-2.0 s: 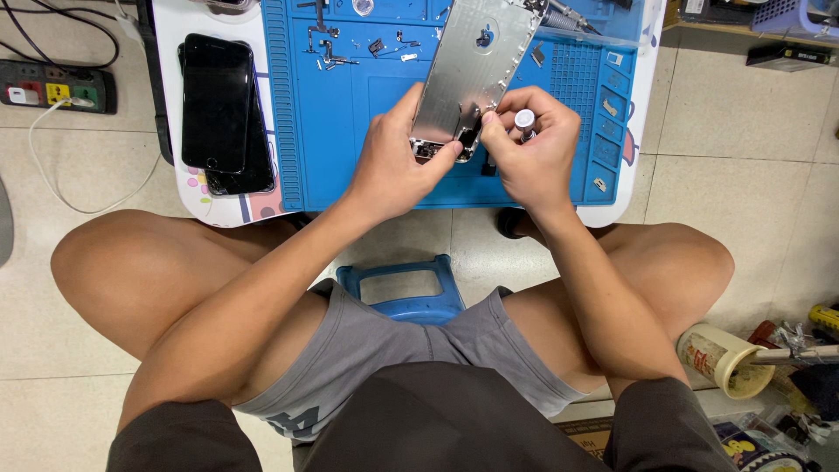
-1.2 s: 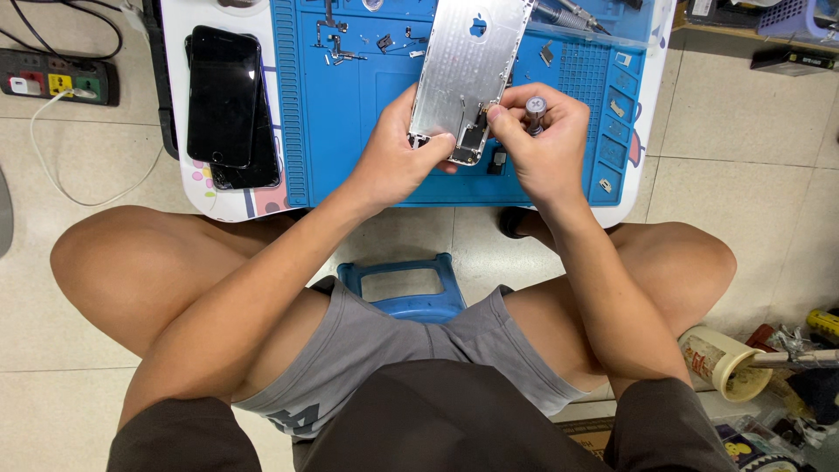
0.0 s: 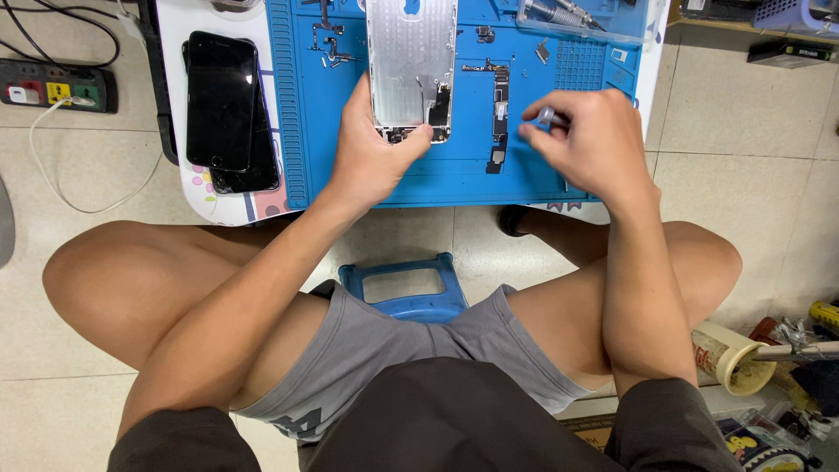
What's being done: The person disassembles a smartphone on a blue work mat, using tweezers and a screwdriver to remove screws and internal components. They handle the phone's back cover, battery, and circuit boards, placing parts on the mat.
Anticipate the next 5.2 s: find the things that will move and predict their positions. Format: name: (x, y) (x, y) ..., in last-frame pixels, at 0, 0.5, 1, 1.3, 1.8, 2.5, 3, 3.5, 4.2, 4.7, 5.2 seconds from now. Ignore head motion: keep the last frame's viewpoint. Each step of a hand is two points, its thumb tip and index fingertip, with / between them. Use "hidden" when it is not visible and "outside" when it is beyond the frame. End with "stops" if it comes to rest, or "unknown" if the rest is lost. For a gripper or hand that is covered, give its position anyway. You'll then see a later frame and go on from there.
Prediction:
silver phone back housing: (412, 55) (415, 60) (423, 64) (427, 65) (431, 68) (449, 78) (449, 107) (450, 109) (452, 104) stops
silver precision screwdriver: (549, 118) (523, 137) (523, 136) (526, 135) (611, 78) outside (657, 17) hidden hidden hidden hidden
curved metal tweezers: (565, 157) (565, 157) (565, 157) (565, 157) (565, 157) (565, 157) (565, 157) (564, 161) outside outside outside
left hand: (432, 124)/(415, 77) (436, 129)/(417, 78) (438, 134)/(425, 83) (433, 137)/(421, 93) (433, 127)/(410, 114) (422, 137)/(404, 122) (390, 132)/(393, 124) (385, 124)/(397, 115) (381, 106)/(408, 100) (374, 117)/(404, 102) (437, 94)/(433, 82)
right hand: (523, 127)/(525, 122) (493, 163)/(512, 132) (493, 162)/(514, 133) (494, 161)/(517, 129) (589, 63)/(570, 71) outside outside/(627, 2) (557, 158)/(573, 157) (554, 5)/outside outside outside

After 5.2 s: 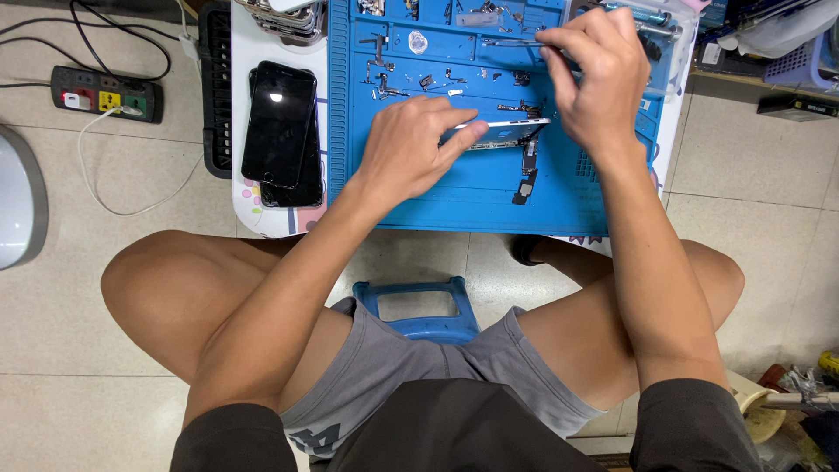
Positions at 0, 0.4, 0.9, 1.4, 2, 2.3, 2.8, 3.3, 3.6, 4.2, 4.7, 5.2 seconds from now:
curved metal tweezers: (527, 43) (533, 115) (540, 124) (578, 106) (542, 120) (531, 119) (530, 119) (528, 118) (529, 119) (530, 120) (595, 77) (559, 23)
left hand: (482, 127)/(475, 115) (482, 117)/(486, 90) (491, 118)/(488, 102) (489, 114)/(490, 103) (488, 112)/(489, 102) (489, 114)/(488, 103) (489, 114)/(488, 103) (488, 113)/(487, 102) (489, 115)/(489, 104) (490, 115)/(490, 92) (485, 117)/(492, 117) (484, 117)/(494, 118)
right hand: (544, 40)/(542, 34) (554, 108)/(548, 104) (555, 114)/(541, 117) (586, 110)/(585, 102) (545, 112)/(536, 106) (543, 108)/(528, 109) (536, 112)/(529, 109) (539, 112)/(528, 109) (539, 114)/(529, 111) (540, 114)/(530, 109) (594, 87)/(596, 71) (572, 28)/(568, 18)

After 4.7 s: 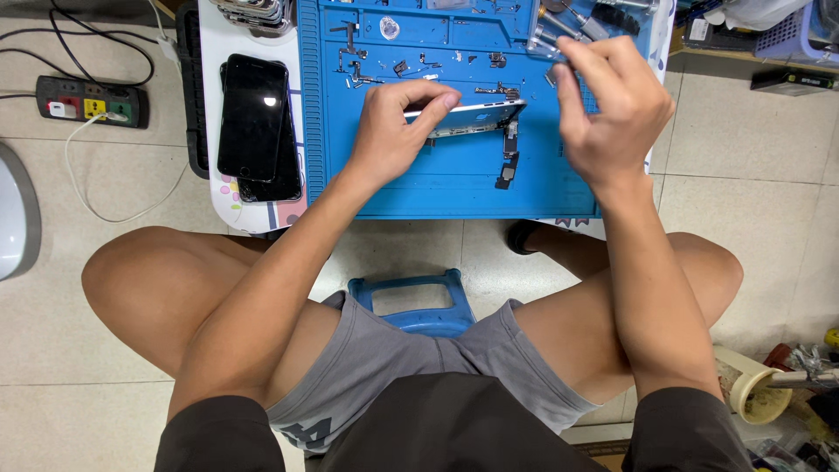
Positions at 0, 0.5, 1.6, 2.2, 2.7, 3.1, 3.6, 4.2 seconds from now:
curved metal tweezers: (553, 46) outside outside outside (523, 80) (506, 98) (502, 94) (527, 73)
left hand: (453, 98)/(462, 99) (453, 99)/(464, 99) (453, 100)/(464, 98) (453, 99)/(465, 95) (459, 103)/(461, 83) (469, 109)/(467, 75) (468, 101)/(467, 92) (462, 95)/(468, 82)
right hand: (560, 60)/(560, 43) (539, 3)/outside (529, 1)/outside outside (531, 84)/(525, 73) (515, 102)/(510, 91) (509, 97)/(502, 89) (541, 72)/(531, 63)

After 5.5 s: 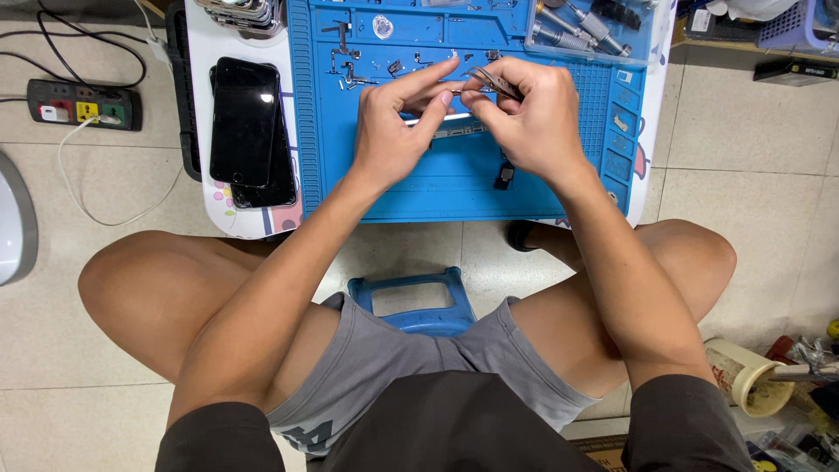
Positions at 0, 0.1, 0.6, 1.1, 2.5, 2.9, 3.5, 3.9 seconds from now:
silver phone back housing: (455, 125) (455, 125) (456, 124) (455, 122) (450, 126) (449, 123) (444, 105) (442, 106)
curved metal tweezers: (498, 84) (496, 88) (497, 93) (496, 91) (490, 97) (483, 100) (464, 138) (454, 164)
left hand: (448, 95)/(456, 59) (449, 96)/(457, 66) (458, 97)/(461, 91) (451, 92)/(462, 90) (450, 92)/(460, 103) (445, 91)/(456, 99) (417, 133)/(435, 70) (406, 125)/(432, 71)
right hand: (465, 89)/(471, 94) (470, 86)/(477, 92) (471, 94)/(475, 94) (472, 90)/(473, 95) (455, 102)/(472, 89) (457, 97)/(461, 95) (455, 141)/(453, 136) (470, 159)/(453, 153)

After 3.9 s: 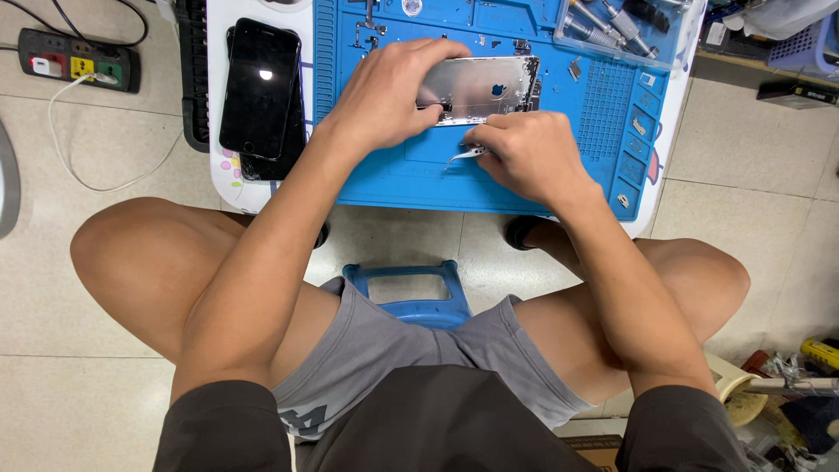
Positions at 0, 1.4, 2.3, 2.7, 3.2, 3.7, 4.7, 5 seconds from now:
silver phone back housing: (469, 90) (473, 92) (482, 103) (482, 101) (469, 101) (458, 98) (455, 104) (461, 104)
curved metal tweezers: (475, 152) (429, 149) (564, 101) (587, 144) (596, 165) stops
left hand: (430, 107)/(464, 53) (434, 104)/(458, 64) (440, 110)/(454, 87) (438, 111)/(450, 90) (435, 112)/(449, 88) (432, 117)/(447, 85) (414, 113)/(432, 97) (417, 116)/(419, 103)
right hand: (490, 149)/(473, 141) (451, 118)/(446, 129) (555, 104)/(553, 96) (594, 153)/(596, 142) (454, 113)/(465, 50) (442, 109)/(450, 64) (448, 114)/(454, 75) (454, 124)/(455, 61)

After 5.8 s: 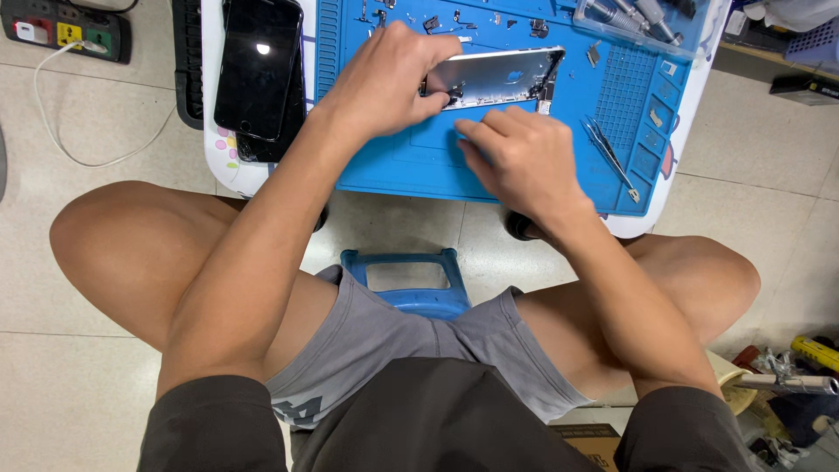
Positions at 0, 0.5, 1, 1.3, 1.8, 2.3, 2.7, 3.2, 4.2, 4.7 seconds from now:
curved metal tweezers: (611, 157) (611, 157) (611, 157) (611, 157) (611, 157) (611, 157) (611, 157) (611, 157) (611, 157) (598, 134)
left hand: (433, 91)/(426, 83) (437, 93)/(427, 78) (442, 95)/(426, 79) (440, 89)/(427, 79) (415, 107)/(445, 72) (416, 105)/(440, 77) (413, 98)/(427, 79) (420, 103)/(433, 78) (428, 100)/(434, 72) (418, 95)/(436, 75)
right hand: (465, 134)/(463, 128) (453, 131)/(444, 113) (451, 131)/(441, 112) (451, 134)/(444, 109) (448, 132)/(444, 111) (450, 130)/(440, 113) (452, 134)/(451, 112) (451, 133)/(445, 110) (459, 141)/(451, 106) (606, 145)/(622, 140)

